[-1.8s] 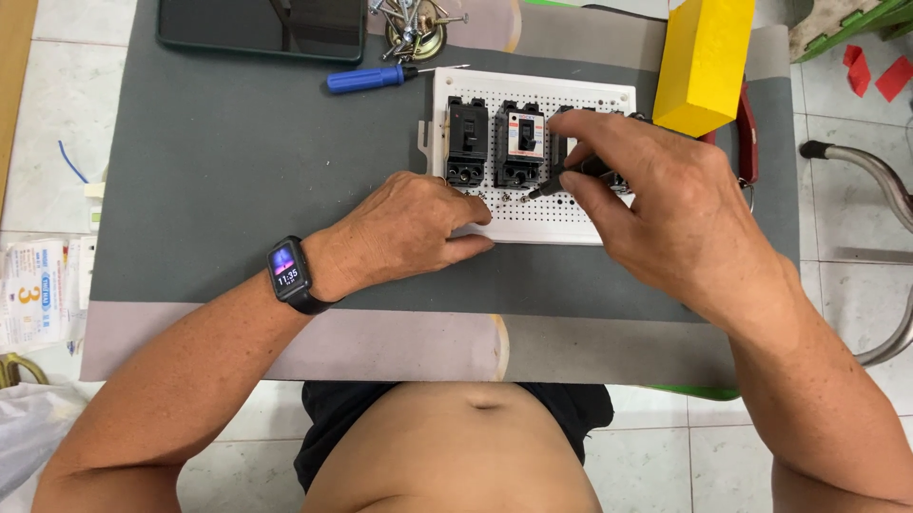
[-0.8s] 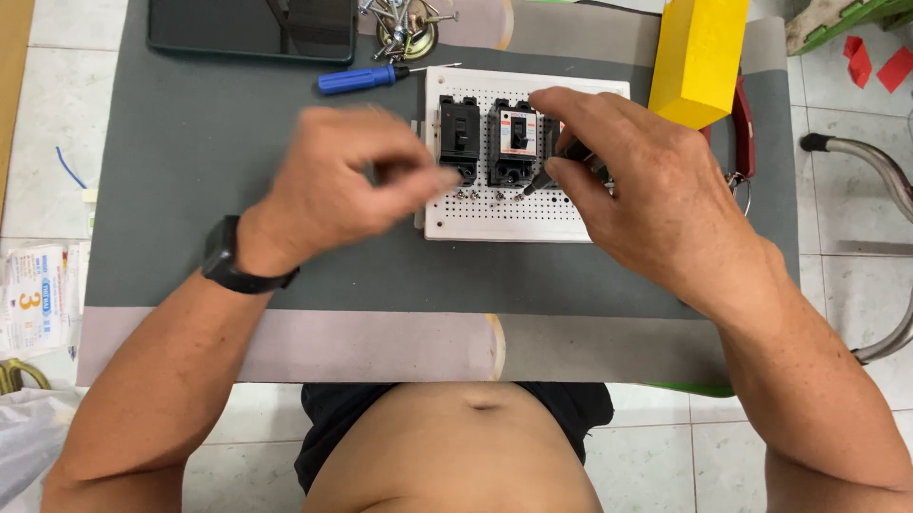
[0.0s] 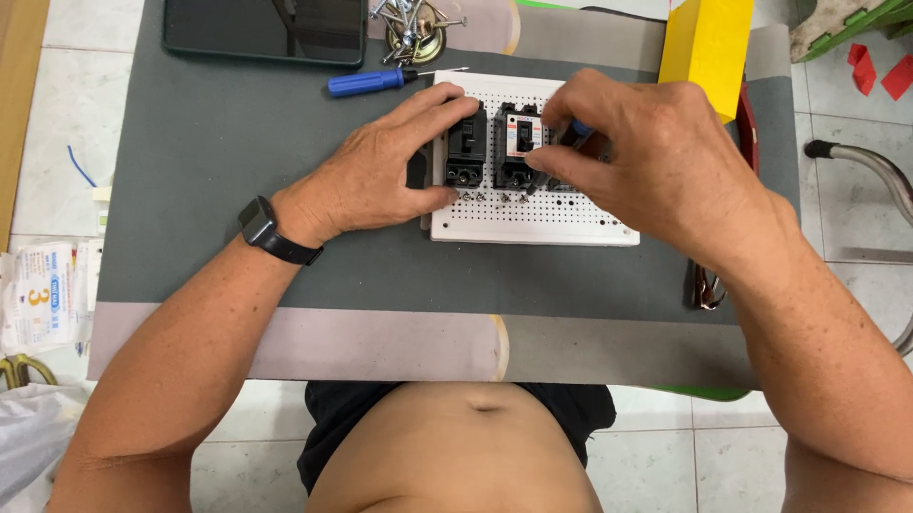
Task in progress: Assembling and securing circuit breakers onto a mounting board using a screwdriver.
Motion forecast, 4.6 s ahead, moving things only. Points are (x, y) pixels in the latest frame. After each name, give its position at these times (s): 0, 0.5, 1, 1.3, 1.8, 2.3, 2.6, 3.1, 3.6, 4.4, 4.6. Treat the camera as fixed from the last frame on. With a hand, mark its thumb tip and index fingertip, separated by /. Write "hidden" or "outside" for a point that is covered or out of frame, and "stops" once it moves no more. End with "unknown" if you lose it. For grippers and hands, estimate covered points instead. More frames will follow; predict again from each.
screwdriver with black and blue handle: (571, 143) (580, 158) (568, 163) (571, 169) (565, 168) (550, 185) (565, 153) (548, 158) (718, 138) (622, 150) (619, 152)
right hand: (545, 155)/(564, 126) (563, 167)/(613, 142) (552, 177)/(591, 133) (554, 171)/(622, 156) (572, 174)/(573, 132) (568, 191)/(572, 173) (551, 162)/(585, 128) (533, 166)/(576, 141) (682, 147)/(693, 106) (628, 111)/(625, 92) (625, 114)/(624, 94)

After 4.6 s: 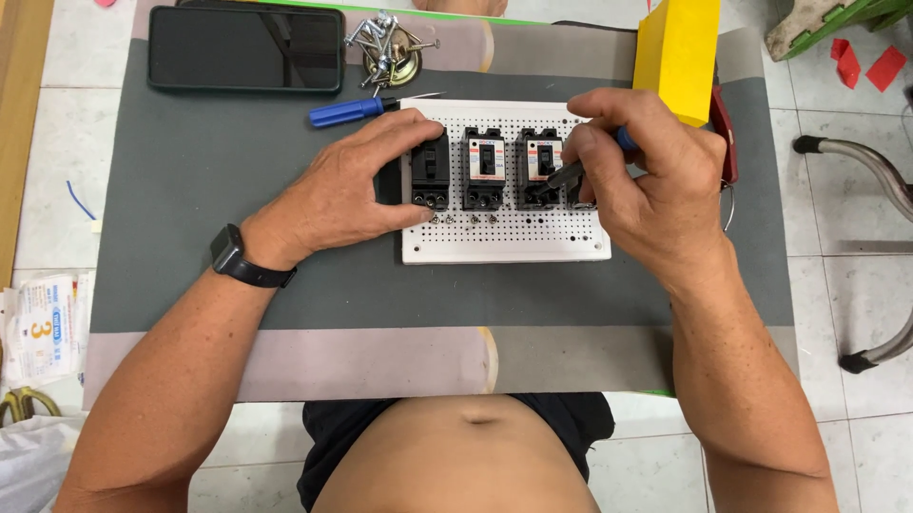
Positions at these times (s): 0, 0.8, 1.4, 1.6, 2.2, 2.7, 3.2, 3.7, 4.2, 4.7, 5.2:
left hand: (416, 221)/(437, 133) (417, 220)/(435, 134) (420, 219)/(438, 133) (418, 220)/(437, 134) (423, 220)/(439, 134) (426, 220)/(439, 132) (425, 218)/(434, 128) (425, 216)/(433, 132) (423, 221)/(434, 135) (414, 221)/(436, 135) (387, 203)/(428, 140)
right hand: (583, 129)/(577, 110) (565, 159)/(554, 129) (561, 160)/(529, 107) (556, 132)/(553, 95) (573, 158)/(541, 99) (567, 127)/(555, 102) (579, 154)/(551, 91) (566, 141)/(560, 89) (558, 130)/(542, 98) (554, 148)/(534, 99) (570, 150)/(534, 108)

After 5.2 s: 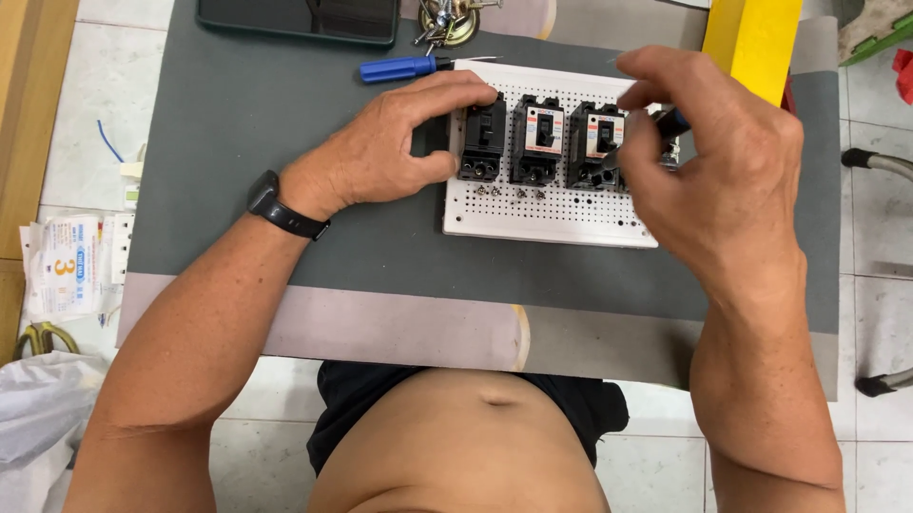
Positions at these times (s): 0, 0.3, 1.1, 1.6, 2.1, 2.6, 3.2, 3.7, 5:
left hand: (436, 163)/(489, 98) (437, 161)/(489, 98) (436, 161)/(491, 96) (458, 164)/(495, 90) (460, 185)/(487, 96) stops
right hand: (655, 119)/(628, 65) (646, 99)/(634, 59) (639, 108)/(643, 54) (640, 136)/(612, 64) (625, 97)/(654, 28) (665, 99)/(663, 68) (632, 126)/(628, 42) (627, 117)/(642, 54) (625, 106)/(658, 64)

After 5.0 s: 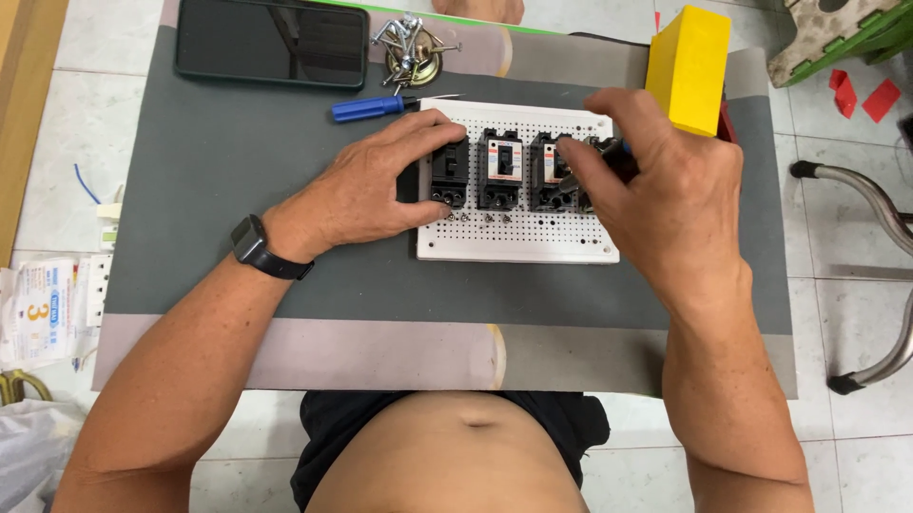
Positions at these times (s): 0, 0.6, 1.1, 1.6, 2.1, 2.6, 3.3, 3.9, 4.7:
right hand: (572, 142)/(595, 106) (575, 162)/(567, 119) (585, 151)/(573, 99) (572, 147)/(568, 112) (584, 162)/(566, 98) (576, 155)/(568, 117) (574, 151)/(580, 121) (576, 144)/(587, 117) (568, 148)/(574, 121)

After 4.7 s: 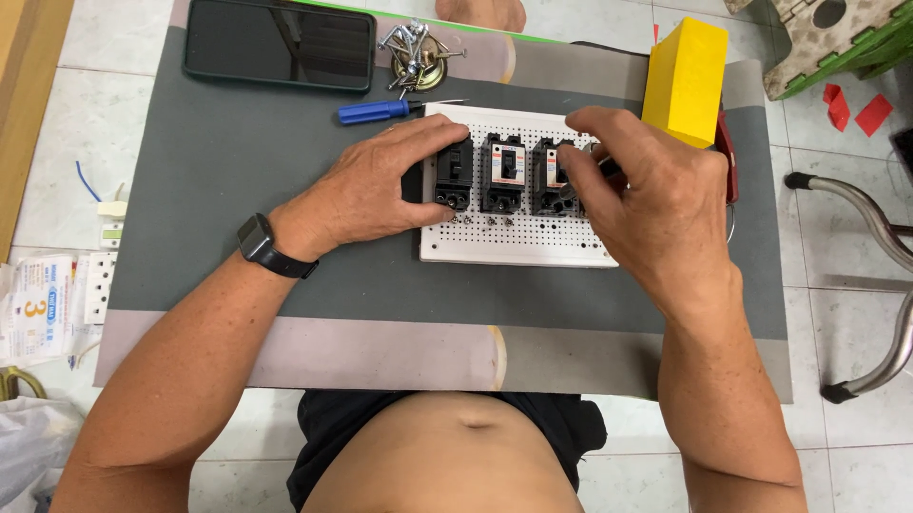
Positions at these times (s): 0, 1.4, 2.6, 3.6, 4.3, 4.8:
screwdriver with black and blue handle: (605, 168) (598, 174) (605, 168) (590, 160) (587, 162) (586, 170)
left hand: (440, 217)/(461, 133) (442, 222)/(462, 133) (438, 221)/(460, 132) (437, 230)/(456, 147) (431, 233)/(445, 145) (424, 233)/(446, 144)
right hand: (572, 149)/(579, 122) (575, 157)/(574, 130) (589, 143)/(597, 131) (567, 155)/(576, 136) (566, 159)/(571, 152) (572, 170)/(565, 154)

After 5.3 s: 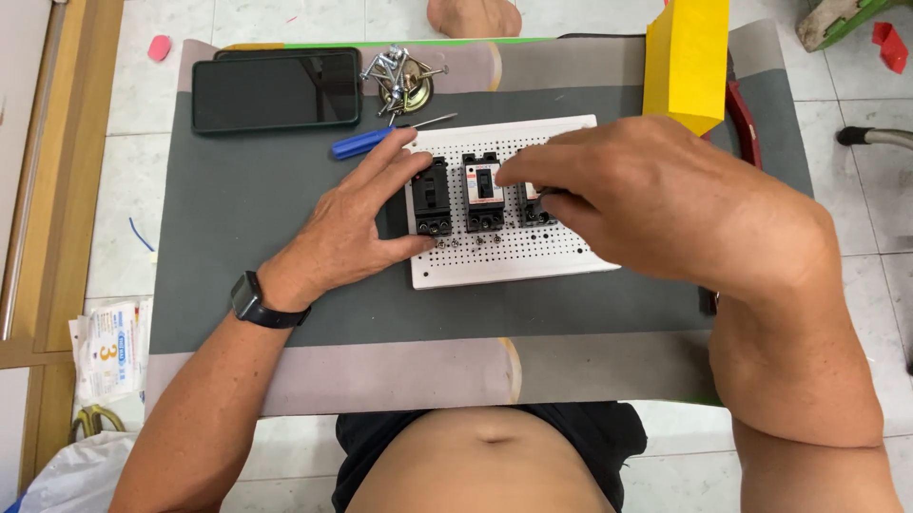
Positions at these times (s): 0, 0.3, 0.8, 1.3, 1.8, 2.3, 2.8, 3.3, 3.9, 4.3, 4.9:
right hand: (557, 206)/(517, 179) (557, 194)/(503, 165) (547, 183)/(549, 188) (551, 162)/(539, 138) (569, 195)/(515, 176) (546, 183)/(548, 184) (556, 162)/(562, 155) (553, 163)/(559, 153) (553, 191)/(516, 172) (555, 213)/(499, 200) (563, 169)/(553, 160)

